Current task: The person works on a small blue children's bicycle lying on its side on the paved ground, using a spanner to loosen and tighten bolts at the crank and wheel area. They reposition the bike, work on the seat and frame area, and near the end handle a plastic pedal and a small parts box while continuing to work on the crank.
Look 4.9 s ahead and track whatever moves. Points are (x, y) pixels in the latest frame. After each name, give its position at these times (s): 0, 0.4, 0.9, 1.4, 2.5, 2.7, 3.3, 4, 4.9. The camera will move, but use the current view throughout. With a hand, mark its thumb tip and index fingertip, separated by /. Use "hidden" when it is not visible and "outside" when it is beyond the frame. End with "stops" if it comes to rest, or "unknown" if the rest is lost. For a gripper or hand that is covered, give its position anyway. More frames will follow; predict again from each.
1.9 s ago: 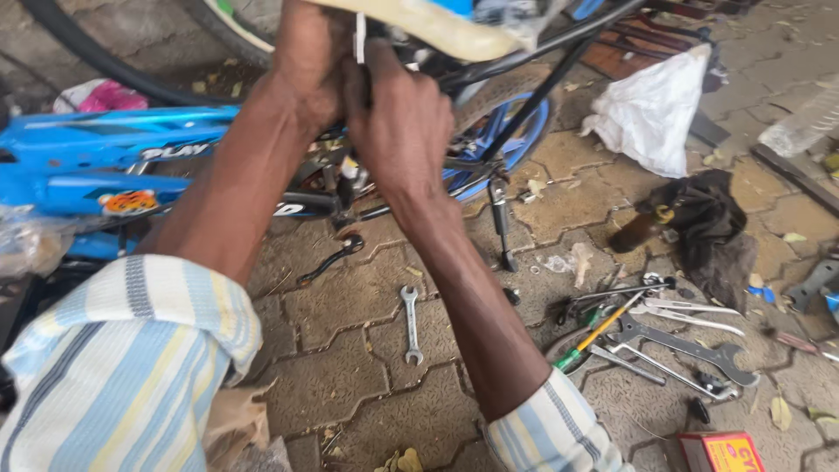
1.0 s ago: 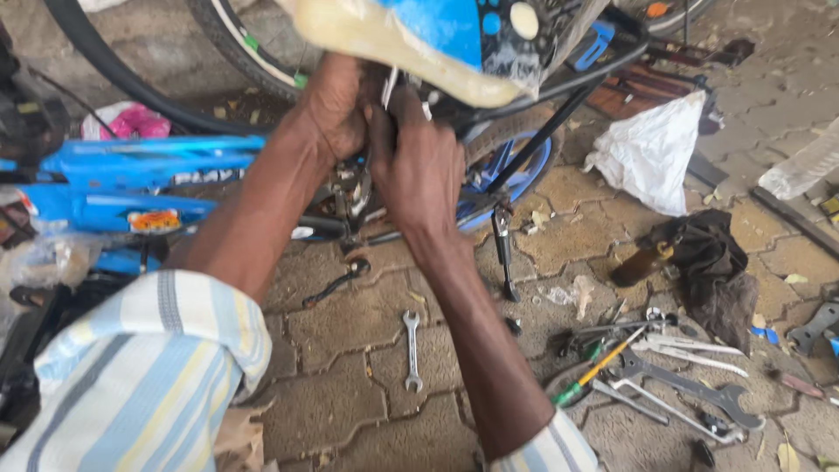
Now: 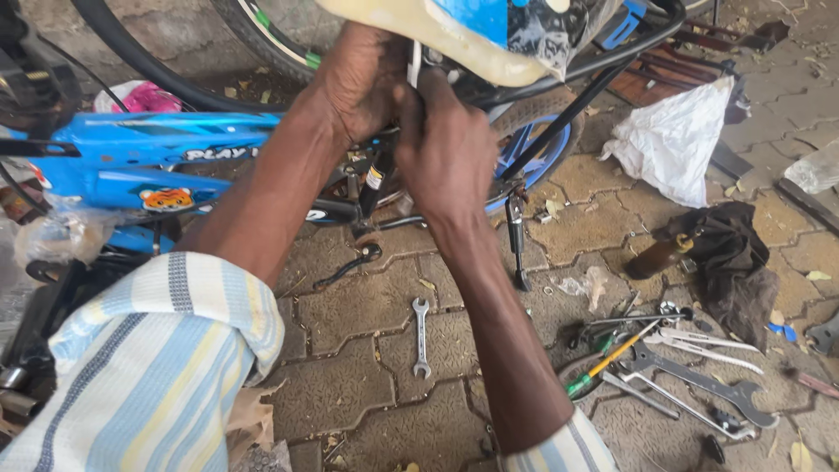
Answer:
short silver ring spanner: (413, 76) (421, 72) (403, 74) (432, 71) (428, 74) (418, 78) (429, 69) (406, 75) (419, 71)
left hand: (413, 9)/(446, 20) (413, 2)/(435, 12) outside/(425, 13) (415, 2)/(437, 9) (420, 3)/(437, 10) (415, 10)/(439, 18) (422, 7)/(437, 20) (416, 4)/(436, 11) (416, 0)/(433, 7)
right hand: (412, 90)/(420, 99) (416, 77)/(419, 101) (392, 86)/(406, 92) (434, 84)/(443, 101) (425, 87)/(430, 98) (419, 88)/(426, 98) (425, 75)/(428, 86) (401, 86)/(409, 99) (414, 71)/(422, 88)

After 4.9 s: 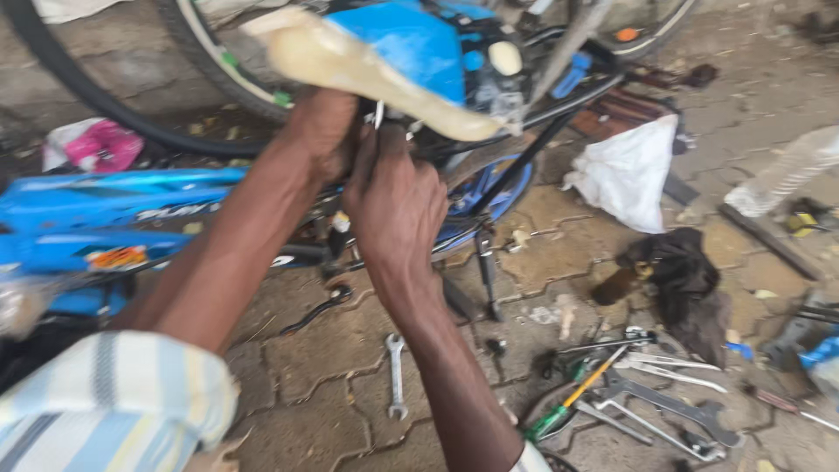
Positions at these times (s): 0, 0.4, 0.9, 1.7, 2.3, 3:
short silver ring spanner: (378, 123) (373, 113) (396, 117) (365, 121) (384, 123) (354, 123)
left hand: (374, 54)/(391, 60) (380, 64)/(397, 75) (384, 69)/(393, 68) (371, 62)/(382, 68) (385, 59)/(391, 65) (362, 64)/(385, 74)
right hand: (373, 123)/(382, 138) (360, 121)/(368, 132) (386, 120)/(397, 125) (353, 128)/(360, 150) (379, 130)/(385, 159) (346, 136)/(354, 139)

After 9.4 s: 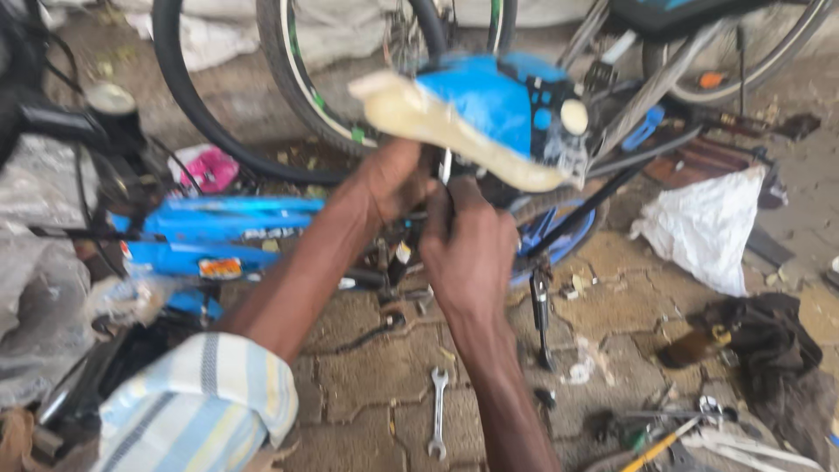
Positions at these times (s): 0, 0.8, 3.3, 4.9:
short silver ring spanner: (444, 173) (461, 169) (428, 211) (480, 385)
right hand: (439, 186)/(443, 200) (457, 179)/(458, 194) (436, 226)/(430, 234) (473, 387)/(473, 383)

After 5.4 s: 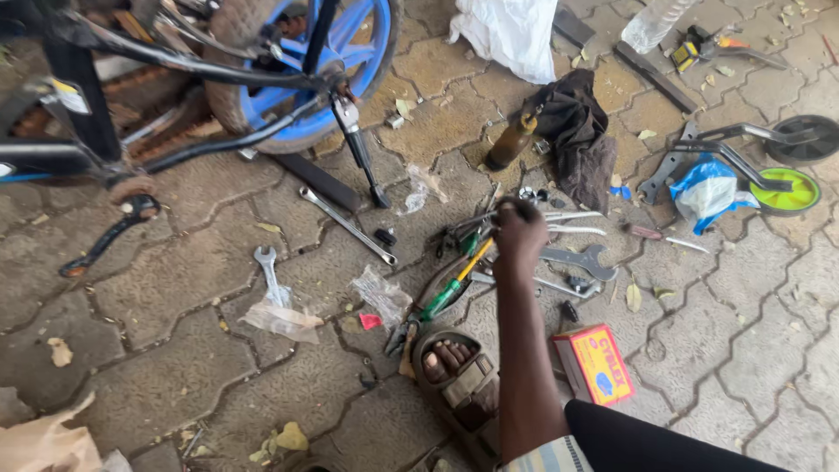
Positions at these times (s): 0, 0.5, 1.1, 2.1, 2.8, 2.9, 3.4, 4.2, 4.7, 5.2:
long silver ring spanner: (556, 286) (528, 238) (487, 169) outside outside outside outside outside outside outside
right hand: (502, 207)/(499, 200) (519, 266)/(523, 269) (480, 168)/(474, 154) outside outside outside outside outside outside outside

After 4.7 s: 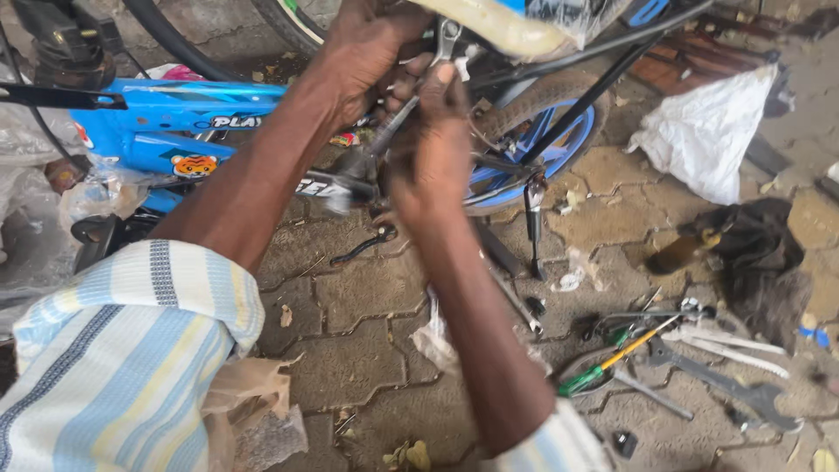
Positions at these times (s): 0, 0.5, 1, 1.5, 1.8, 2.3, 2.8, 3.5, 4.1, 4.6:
long silver ring spanner: (397, 118) (377, 128) (466, 111) (490, 115) (452, 117) (482, 112) (405, 134) (502, 115) (493, 115) (496, 111)
left hand: (429, 16)/(432, 33) (433, 50)/(421, 69) (449, 43)/(441, 12) (456, 42)/(459, 15) (454, 38)/(456, 22) (455, 41)/(452, 11) (451, 46)/(448, 31) (444, 38)/(443, 13) stops
right hand: (439, 69)/(421, 70) (445, 78)/(420, 78) (468, 61)/(451, 69) (467, 76)/(453, 91) (460, 72)/(441, 88) (465, 78)/(459, 73) (449, 77)/(428, 74) (557, 75)/(575, 72) (556, 64)/(566, 47) (560, 60)/(568, 49)

